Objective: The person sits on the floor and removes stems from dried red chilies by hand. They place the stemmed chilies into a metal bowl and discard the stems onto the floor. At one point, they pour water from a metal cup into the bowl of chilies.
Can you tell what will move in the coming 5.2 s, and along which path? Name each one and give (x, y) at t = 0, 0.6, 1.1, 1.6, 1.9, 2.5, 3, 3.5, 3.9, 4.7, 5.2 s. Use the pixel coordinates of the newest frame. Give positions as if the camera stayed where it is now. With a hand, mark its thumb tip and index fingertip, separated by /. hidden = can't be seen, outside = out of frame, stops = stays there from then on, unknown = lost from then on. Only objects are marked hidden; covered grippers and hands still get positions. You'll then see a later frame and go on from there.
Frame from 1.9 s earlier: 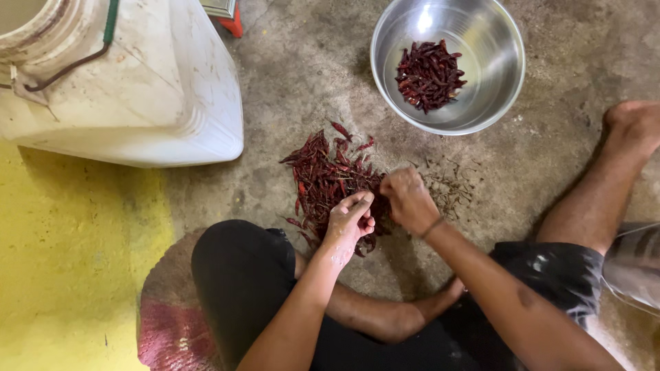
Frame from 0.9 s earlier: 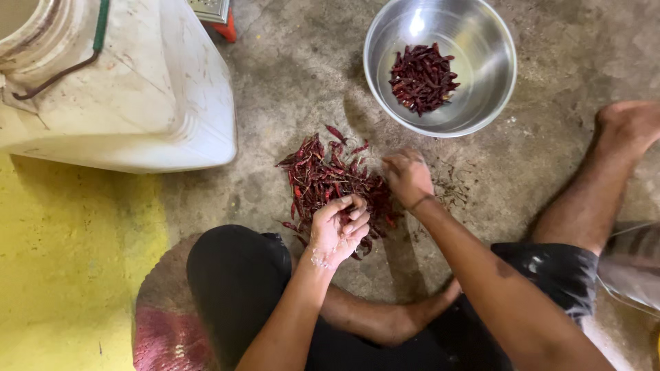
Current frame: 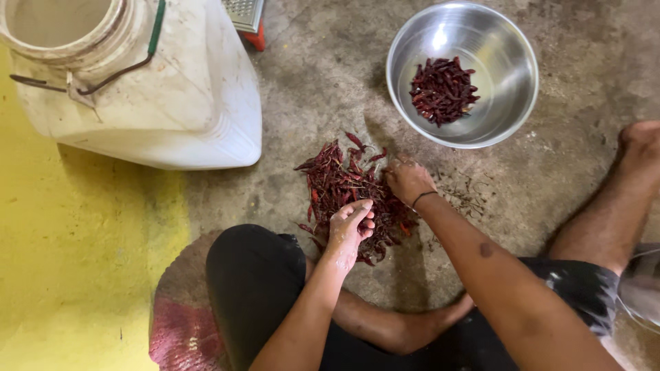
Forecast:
left hand: (367, 205)/(370, 204) (375, 207)/(375, 210) (362, 203)/(366, 203) (364, 200)/(369, 199) (365, 198)/(370, 196) (377, 216)/(379, 220) (375, 208)/(380, 210) (383, 221)/(384, 224) (357, 201)/(358, 199) (369, 203)/(370, 202) (387, 223)/(385, 222)
right hand: (387, 175)/(387, 168) (383, 215)/(383, 212) (411, 175)/(409, 174) (377, 164)/(379, 168) (395, 182)/(392, 183) (387, 213)/(386, 215) (391, 206)/(387, 207) (403, 217)/(401, 222) (412, 194)/(413, 185) (395, 205)/(385, 199) (385, 230)/(389, 229)

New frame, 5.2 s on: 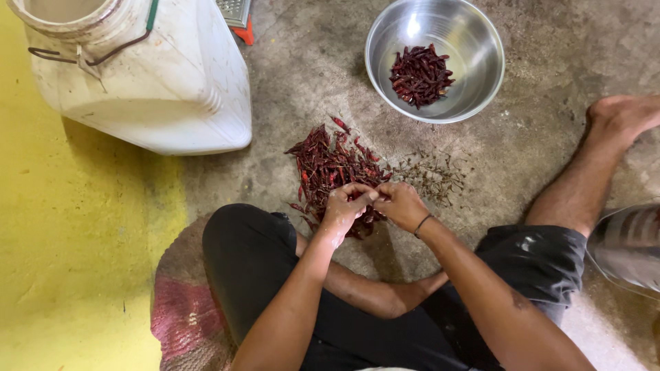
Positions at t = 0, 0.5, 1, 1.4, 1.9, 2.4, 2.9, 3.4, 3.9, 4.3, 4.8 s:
handful of dried red chilies: (356, 200) (360, 205) (360, 208) (348, 197) (357, 201) (341, 192) (349, 192) stops
left hand: (375, 194)/(373, 194) (372, 194)/(374, 198) (367, 191)/(372, 194) (351, 179)/(352, 182) (364, 186)/(363, 189) (334, 175)/(339, 177) (351, 176)/(351, 178) (360, 186)/(361, 186) (355, 183)/(358, 185) (362, 182)/(362, 181) (366, 189)/(365, 189)
right hand: (374, 203)/(378, 203) (381, 195)/(379, 194) (406, 169)/(405, 160) (369, 171)/(371, 167) (375, 191)/(377, 180) (406, 169)/(404, 164) (379, 176)/(381, 175) (392, 179)/(389, 179) (375, 168)/(378, 159) (377, 182)/(376, 177) (375, 189)/(381, 183)

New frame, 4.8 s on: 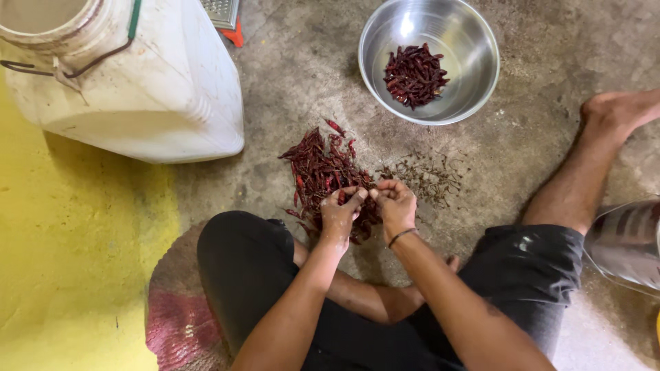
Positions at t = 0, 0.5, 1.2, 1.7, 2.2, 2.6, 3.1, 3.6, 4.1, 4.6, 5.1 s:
handful of dried red chilies: (349, 200) (344, 200) (355, 202) (331, 199) (362, 205) (359, 208) (362, 212) (324, 188) (336, 192) (357, 201) (390, 208)
left hand: (363, 193)/(361, 192) (356, 188)/(356, 188) (368, 193)/(370, 196) (332, 181)/(335, 182) (379, 195)/(381, 197) (373, 198)/(372, 203) (370, 194)/(370, 201) (317, 168)/(323, 175) (341, 174)/(347, 180) (375, 189)/(371, 191) (401, 188)/(401, 194)
right hand: (372, 192)/(378, 186) (372, 194)/(370, 184) (385, 197)/(380, 195) (404, 176)/(401, 174) (386, 180)/(385, 177) (384, 195)/(380, 190) (381, 197)/(381, 201) (365, 174)/(367, 177) (372, 187)/(374, 187) (388, 206)/(387, 203) (426, 203)/(425, 199)

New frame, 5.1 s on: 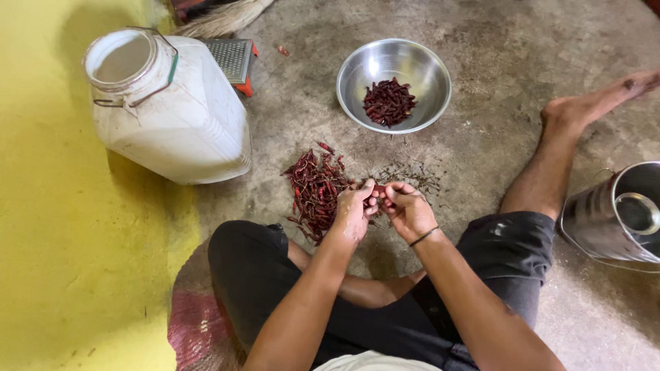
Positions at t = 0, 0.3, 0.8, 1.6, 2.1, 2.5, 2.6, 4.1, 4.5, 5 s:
handful of dried red chilies: (365, 202) (349, 203) (378, 212) (372, 206) (392, 97) hidden hidden hidden hidden hidden
pile of dried red chilies with stems: (322, 193) (322, 193) (322, 193) (322, 193) (322, 193) (331, 193) (331, 193) (340, 182) stops
left hand: (369, 183)/(371, 188) (349, 182)/(352, 187) (397, 205)/(392, 207) (375, 189)/(377, 197) (389, 102)/(374, 112) (350, 228)/(310, 187) (347, 235)/(314, 186) (368, 187)/(355, 180) (378, 203)/(372, 197) (377, 197)/(378, 197)
right hand: (390, 190)/(388, 187) (415, 186)/(414, 185) (426, 187)/(419, 183) (434, 197)/(447, 184) (425, 202)/(428, 196) (411, 206)/(410, 200) (411, 208)/(410, 202) (376, 202)/(376, 199) (389, 203)/(386, 194) (390, 200)/(392, 192)

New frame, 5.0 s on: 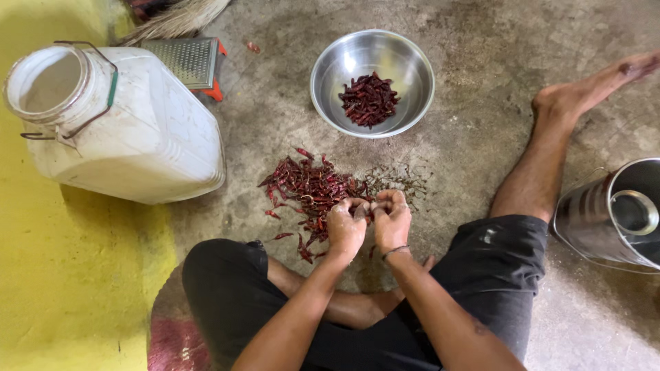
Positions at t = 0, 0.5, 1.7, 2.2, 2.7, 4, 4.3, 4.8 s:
small steel cup: (634, 212) (634, 212) hidden hidden hidden (420, 55) (415, 59) (426, 38)
left hand: (363, 206)/(364, 205) (346, 210)/(350, 203) (337, 210)/(343, 206) (326, 209)/(331, 206) (283, 198)/(288, 196) (313, 189)/(315, 187) stops
right hand: (378, 207)/(380, 198) (497, 188)/(512, 176) (525, 121)/(534, 116) (525, 110)/(537, 105) (519, 98)/(532, 96) (409, 75)/(422, 65) (408, 80)/(420, 62) (421, 59)/(433, 47)

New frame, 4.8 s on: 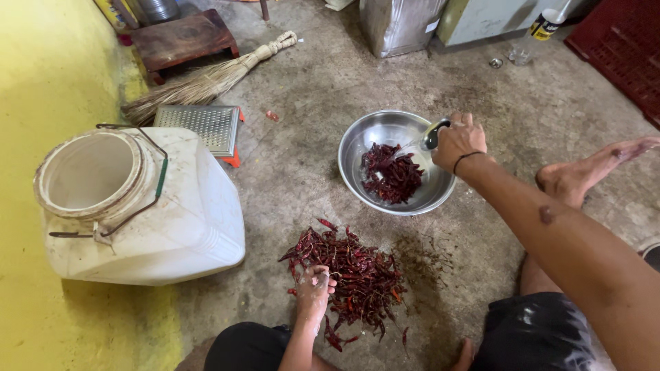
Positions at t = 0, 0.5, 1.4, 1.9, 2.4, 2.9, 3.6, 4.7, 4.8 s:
small steel cup: (440, 136) (452, 158) (468, 132) (467, 112) (602, 172) outside hidden outside outside
pile of dried red chilies with stems: (349, 274) (349, 274) (349, 274) (349, 274) (349, 274) (349, 274) (347, 301) (372, 281) (372, 285)
left hand: (327, 274)/(328, 269) (329, 275)/(331, 269) (329, 277)/(331, 271) (327, 274)/(328, 269) (323, 277)/(325, 273) (343, 296)/(346, 296) (341, 319)/(308, 292) (381, 279)/(376, 267) (381, 277)/(376, 266)
right hand: (438, 154)/(448, 144) (445, 182)/(453, 167) (447, 156)/(445, 136) (445, 139)/(446, 130) (608, 191)/(611, 193) (656, 308)/outside (431, 339)/(432, 331) (414, 282)/(408, 270) (423, 282)/(416, 268)

